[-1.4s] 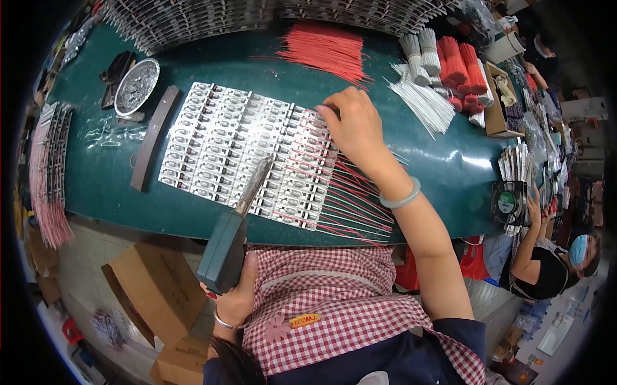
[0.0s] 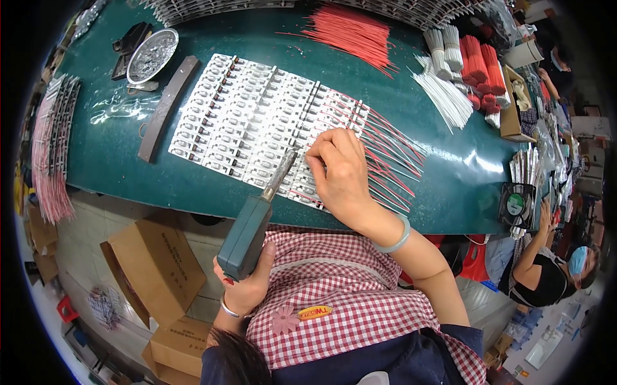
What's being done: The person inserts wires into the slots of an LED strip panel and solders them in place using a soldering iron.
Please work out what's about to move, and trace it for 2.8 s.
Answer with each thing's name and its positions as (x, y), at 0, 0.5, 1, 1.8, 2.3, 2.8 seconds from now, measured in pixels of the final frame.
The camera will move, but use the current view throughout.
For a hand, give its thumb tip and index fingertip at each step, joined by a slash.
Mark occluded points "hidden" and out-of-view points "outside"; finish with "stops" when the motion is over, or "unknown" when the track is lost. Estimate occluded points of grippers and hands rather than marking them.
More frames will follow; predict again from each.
dark green soldering iron: (252, 225) (254, 226) (256, 226) (243, 227) (230, 222) (221, 224)
left hand: (272, 245)/(264, 241) (273, 246)/(267, 240) (273, 246)/(266, 240) (263, 247)/(252, 226) (254, 242)/(240, 220) (245, 244)/(228, 220)
right hand: (313, 159)/(315, 156) (311, 160)/(311, 155) (312, 159)/(313, 157) (312, 157)/(314, 155) (339, 53)/(340, 51) (346, 58)/(342, 48)

